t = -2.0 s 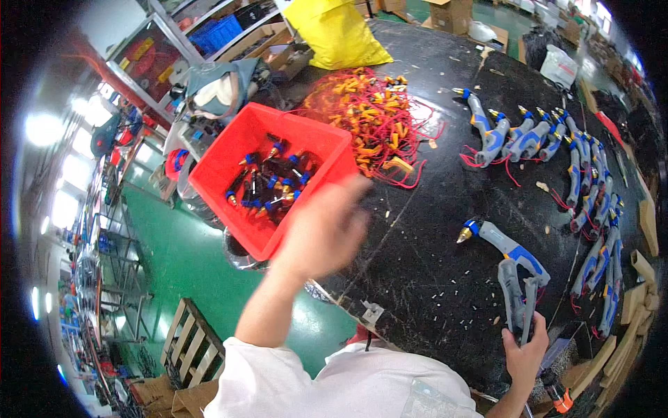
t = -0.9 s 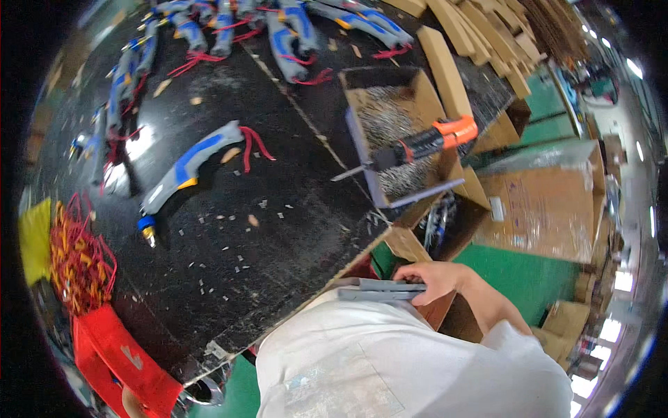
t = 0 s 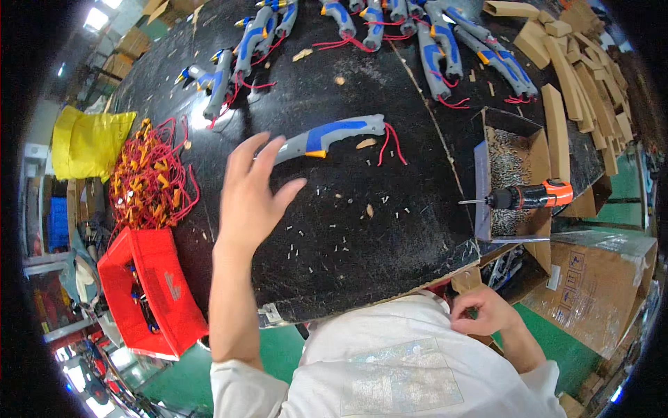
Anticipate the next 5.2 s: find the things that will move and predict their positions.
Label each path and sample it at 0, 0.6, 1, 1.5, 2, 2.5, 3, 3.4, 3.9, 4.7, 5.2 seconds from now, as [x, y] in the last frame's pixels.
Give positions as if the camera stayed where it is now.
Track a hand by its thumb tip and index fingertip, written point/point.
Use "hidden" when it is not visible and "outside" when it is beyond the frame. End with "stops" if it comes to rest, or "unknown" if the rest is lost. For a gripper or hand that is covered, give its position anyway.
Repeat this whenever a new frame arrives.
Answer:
grey and blue torch handle shell: [326, 135] [339, 181] [342, 197] [342, 205] [331, 184] [181, 222] [180, 252] [196, 260] [202, 224] [293, 220] [329, 199]
grey handle shell half: hidden hidden hidden hidden [361, 198] [327, 203] [327, 203] [327, 203] [327, 203] [327, 203] [320, 193]
black torch head with blue collar and brass tip: hidden hidden hidden [258, 222] [256, 221] [258, 224] [257, 243] [270, 258] [300, 271] [320, 233] [137, 292]
orange trigger with red wires: [316, 154] [317, 198] [316, 191] [339, 194] [360, 198] [331, 229] [313, 205] hidden hidden hidden hidden
left hand: [286, 184]/[271, 143] [313, 208]/[309, 185] [321, 214]/[319, 192] [352, 214]/[348, 190] [337, 195]/[326, 173] [171, 232]/[175, 197] [157, 266]/[164, 234] [173, 274]/[181, 245] [169, 227]/[192, 193] [336, 269]/[350, 223] [136, 303]/[140, 311]
right hand: [454, 321]/[457, 319] [384, 197]/[393, 171] [385, 188]/[389, 170] [387, 195]/[387, 182] [386, 193]/[385, 181] [369, 227]/[357, 202] [327, 205]/[312, 193] [166, 267]/[126, 225] [321, 291]/[291, 247] [343, 247]/[336, 205] [368, 197]/[339, 170]

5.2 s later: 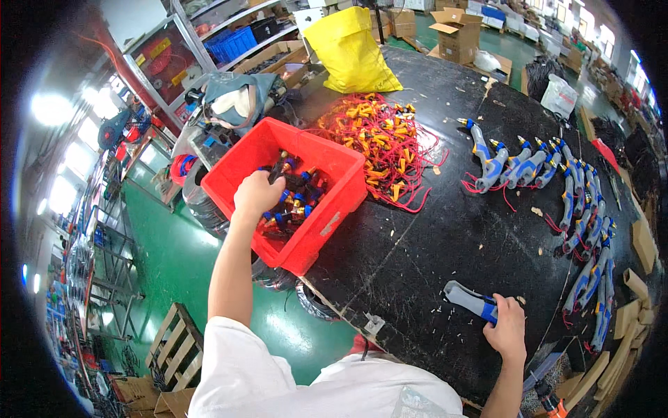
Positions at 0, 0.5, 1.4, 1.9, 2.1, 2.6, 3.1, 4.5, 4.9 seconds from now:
grey and blue torch handle shell: [478, 304] [498, 327] outside hidden hidden hidden hidden hidden hidden
grey handle shell half: [480, 297] [494, 315] outside hidden hidden hidden hidden hidden hidden
small loose screws: [449, 319] [449, 319] [449, 319] [449, 319] [462, 318] [441, 321] hidden hidden hidden
left hand: [281, 180]/[269, 184] [289, 166]/[281, 170] [435, 281]/[442, 247] [460, 326]/[481, 287] [475, 340]/[494, 305] [359, 327]/[370, 344] [385, 323]/[412, 329] [380, 334]/[395, 336] [359, 332]/[358, 338]
right hand: [493, 326]/[499, 297] [490, 361]/[512, 331] outside [482, 370]/[517, 360] [506, 322]/[532, 311] [468, 316]/[468, 297] [421, 328]/[411, 318] [377, 342]/[365, 341] [442, 357]/[434, 350]

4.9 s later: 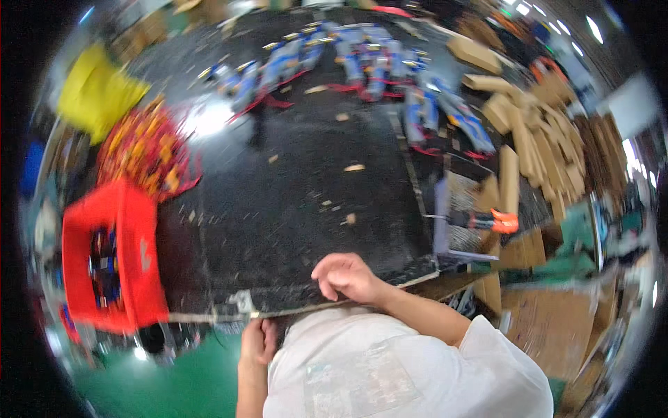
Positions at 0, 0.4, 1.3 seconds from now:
left hand: [257, 315]/[261, 320] [314, 237]/[301, 259] [346, 130]/[351, 128]
right hand: [326, 277]/[314, 278] [443, 253]/[442, 246] [501, 226]/[504, 221]

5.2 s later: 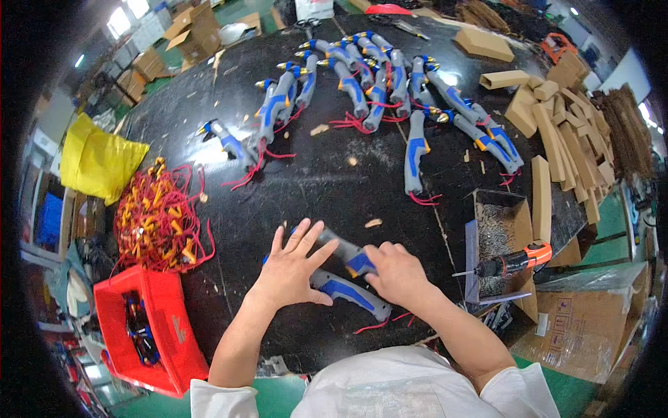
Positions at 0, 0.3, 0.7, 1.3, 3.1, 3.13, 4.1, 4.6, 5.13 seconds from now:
grey and blue welding torch: [344, 291] [368, 284] [386, 307] [377, 323] stops
grey and blue welding torch: [352, 256] [374, 257] [384, 279] [385, 296] stops
grey and blue welding torch: [415, 153] [418, 148] [427, 180] [370, 252] [385, 270] stops
grey and blue welding torch: [232, 144] [232, 144] [232, 144] [233, 147] [381, 245] stops
left hand: [327, 298]/[332, 242] [350, 303]/[341, 243] [380, 331]/[346, 283] [229, 167]/[238, 149] [372, 282]/[357, 229] [371, 281]/[356, 229] [464, 320]/[474, 316] [455, 329]/[463, 330] [463, 331]/[466, 330]
right hand: [370, 277]/[372, 253] [400, 166]/[424, 151] [430, 194]/[433, 183] [382, 258]/[379, 251] [516, 250]/[510, 246] [512, 256]/[506, 250] [445, 327]/[457, 323] [488, 308]/[479, 317] [454, 332]/[467, 329]

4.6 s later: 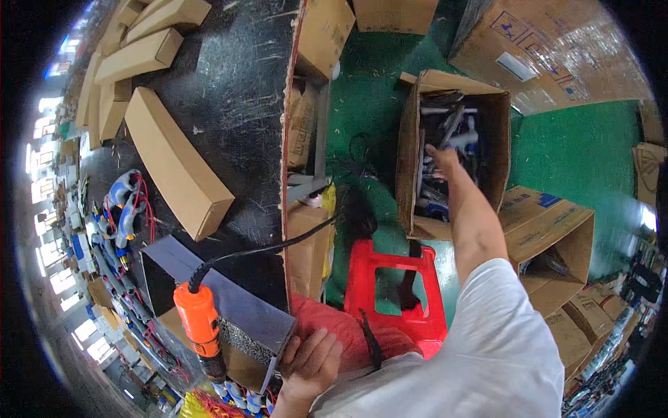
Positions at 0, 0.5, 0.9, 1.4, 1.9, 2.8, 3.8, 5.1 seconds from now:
grey and blue welding torch: [216, 378] [216, 378] [216, 378] [216, 378] [216, 378] [216, 378] [229, 368] [232, 367]
orange and black electric screwdriver: [200, 329] [200, 329] [200, 329] [200, 329] [200, 329] [200, 329] [137, 408] [147, 409]
open cardboard box of grey handle shells: [455, 159] [455, 159] [455, 159] [444, 155] [448, 159] [374, 372] hidden hidden
left hand: [336, 353]/[341, 351] [341, 354]/[344, 349] [341, 350]/[343, 345] [344, 340]/[342, 335] [354, 340]/[352, 338] outside [234, 366]/[216, 356] [233, 367]/[217, 356]
right hand: [434, 143]/[441, 158] [439, 199]/[450, 174] [424, 230]/[425, 209] [439, 227]/[438, 225] [446, 235]/[446, 230] [282, 346]/[282, 323] [135, 417]/[102, 386] [168, 417]/[145, 399]

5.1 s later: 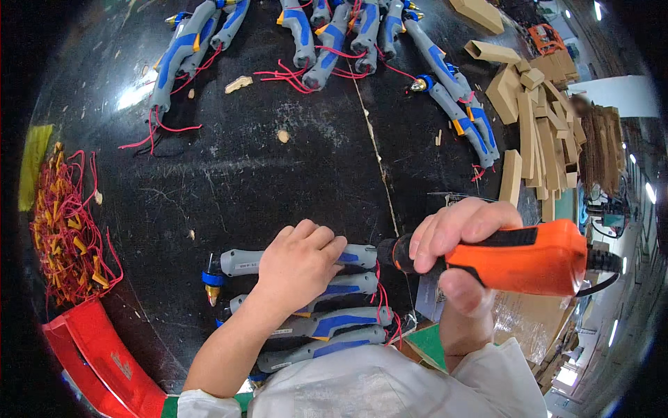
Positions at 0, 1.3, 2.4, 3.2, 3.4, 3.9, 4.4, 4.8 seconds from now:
grey and blue welding torch: [300, 259] [301, 255] [296, 259] [302, 258] [300, 255] [295, 256] [289, 257] [278, 257]
orange and black electric screwdriver: [488, 257] [448, 337] [228, 308] [312, 345] [303, 337] [258, 364] [282, 389] [232, 312]
left hand: [335, 269]/[341, 244] [338, 267]/[343, 243] [268, 274]/[270, 248] [267, 274]/[269, 248] [270, 272]/[270, 247] [271, 272]/[270, 250] [255, 268]/[246, 234] [243, 272]/[226, 247]
right hand: [439, 297]/[473, 232] [427, 336]/[478, 290] [283, 345]/[260, 258] [359, 394]/[408, 291] [329, 374]/[379, 280] [255, 360]/[275, 308] outside/[341, 361] [217, 359]/[223, 218]

